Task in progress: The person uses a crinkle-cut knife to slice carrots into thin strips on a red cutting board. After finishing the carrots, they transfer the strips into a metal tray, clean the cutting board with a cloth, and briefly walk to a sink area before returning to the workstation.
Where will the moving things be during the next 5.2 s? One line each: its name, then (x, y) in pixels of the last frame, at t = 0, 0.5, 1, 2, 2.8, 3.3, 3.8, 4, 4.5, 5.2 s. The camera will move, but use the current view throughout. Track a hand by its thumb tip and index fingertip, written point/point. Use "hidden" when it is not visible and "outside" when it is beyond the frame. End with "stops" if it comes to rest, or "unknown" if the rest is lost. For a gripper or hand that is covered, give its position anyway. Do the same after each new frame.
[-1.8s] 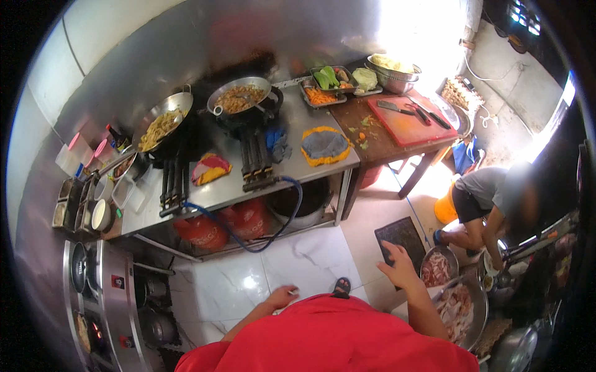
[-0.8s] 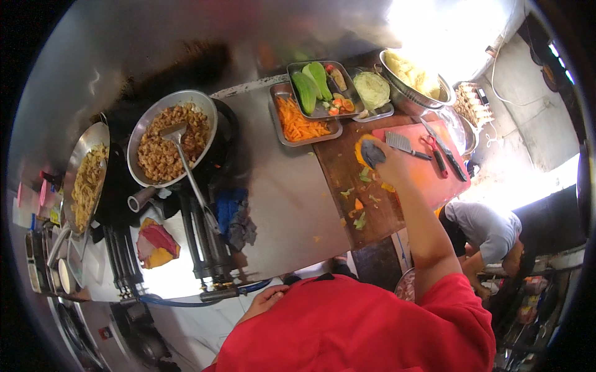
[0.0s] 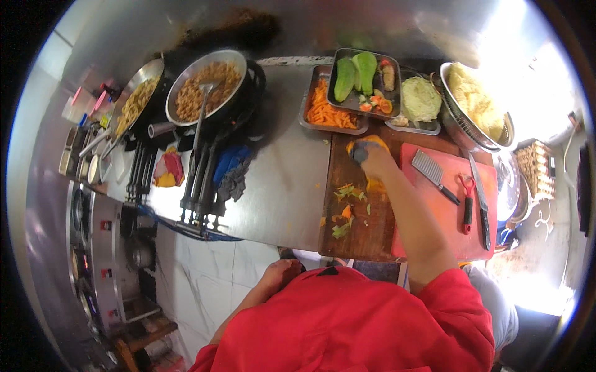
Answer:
grey and yellow cloth: (366, 152) (355, 152) (320, 147) (337, 201) (365, 206) (352, 195) (312, 196) (320, 236) (334, 216) (362, 231)
vegetable scraps: (346, 209) (346, 209) (346, 209) (346, 209) (346, 209) (346, 209) (346, 209) (346, 209) (346, 209) (332, 265)
left hand: (289, 260)/(297, 261) (318, 262)/(327, 262) (334, 259)/(344, 261) (345, 250)/(361, 254) (332, 252)/(353, 258) (331, 251)/(352, 257) (335, 250)/(356, 257) (335, 247)/(356, 256) (337, 247)/(359, 253) (332, 244)/(351, 252)
right hand: (370, 164)/(369, 150) (365, 167)/(358, 150) (338, 158)/(328, 147) (372, 215)/(347, 205) (381, 223)/(374, 199) (371, 210)/(360, 191) (335, 207)/(316, 192) (342, 234)/(321, 232) (356, 227)/(341, 212) (371, 253)/(361, 235)

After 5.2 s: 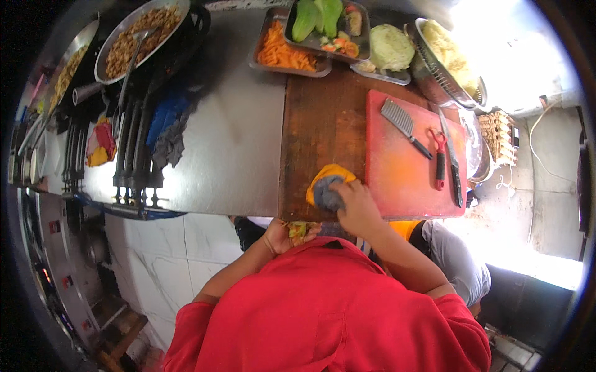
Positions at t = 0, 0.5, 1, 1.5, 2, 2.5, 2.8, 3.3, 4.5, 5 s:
grey and yellow cloth: (330, 189) (405, 148) (379, 174) (379, 174) (379, 174) (379, 174) (379, 174) (379, 174) hidden hidden
vegetable scraps: (298, 231) (296, 236) (239, 262) (253, 267) (255, 262) (227, 288) (188, 306) (157, 328) outside outside
crinkle-cut knife: (402, 124) (402, 124) (402, 124) (442, 152) (415, 128) (415, 128) (415, 128) (415, 128) hidden hidden
black-handled kitchen knife: (452, 159) (452, 159) (452, 159) (452, 159) (450, 142) (442, 146) (438, 150) hidden hidden hidden
left hand: (292, 205)/(315, 213) (281, 216)/(298, 218) (220, 241)/(230, 237) (235, 243)/(245, 239) (235, 238)/(248, 234) (231, 249)/(244, 244) (205, 263)/(217, 258) (177, 290)/(183, 284) (196, 366)/(190, 363) outside
right hand: (340, 214)/(328, 194) (405, 171)/(406, 144) (393, 160)/(396, 142) (428, 168)/(433, 165) (439, 152)/(446, 149) (441, 164)/(442, 159) (435, 153)/(438, 148) (368, 171)/(371, 162) (154, 305)/(152, 299) (159, 263)/(158, 259)

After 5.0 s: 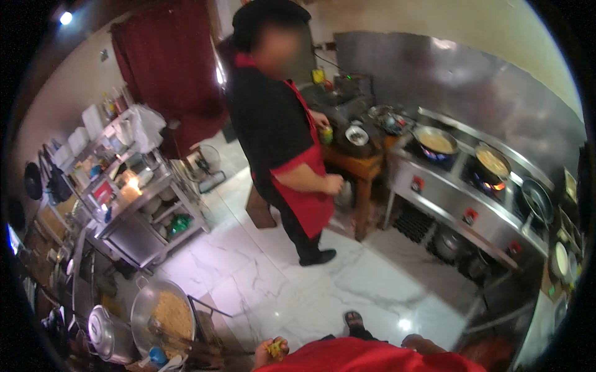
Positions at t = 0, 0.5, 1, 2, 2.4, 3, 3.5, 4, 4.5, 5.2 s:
vegetable scraps: (277, 349) (261, 324) (201, 258) (135, 260) (117, 252) (95, 248) (101, 235) hidden hidden hidden
left hand: (269, 340)/(279, 340) (247, 313)/(256, 312) (196, 256)/(199, 252) (132, 262)/(132, 258) (114, 254)/(114, 250) (94, 249)/(94, 246) (95, 235)/(99, 237) (97, 238)/(97, 240) (117, 212)/(118, 208) (131, 205)/(132, 195)
right hand: (400, 349)/(403, 346) (325, 267)/(326, 267) (279, 237)/(280, 235) (179, 237)/(180, 239) (181, 228)/(182, 228) (150, 225)/(153, 225) (145, 242)/(148, 241) (147, 243)/(152, 244) (139, 226)/(141, 222) (145, 210)/(151, 207)

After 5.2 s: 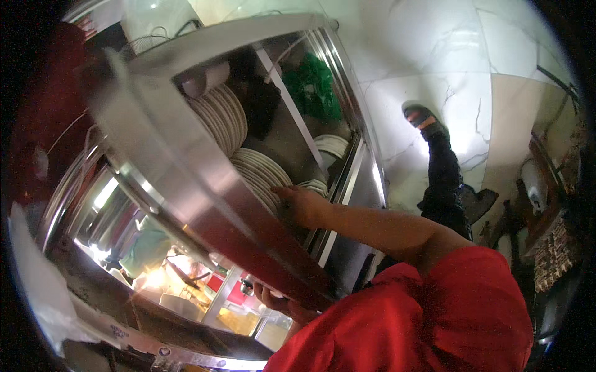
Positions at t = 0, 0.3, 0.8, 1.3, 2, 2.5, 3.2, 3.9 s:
white oval plate: (197, 126) (197, 126) (197, 126) (197, 126) (175, 133) (250, 158) (340, 188) (359, 363)
right hand: (293, 212)/(275, 188) (265, 211)/(258, 184) (264, 234)/(258, 205) (230, 200)/(223, 163) (173, 171)/(182, 139) (199, 178)/(195, 147) (380, 191)/(363, 145) outside/(399, 355)

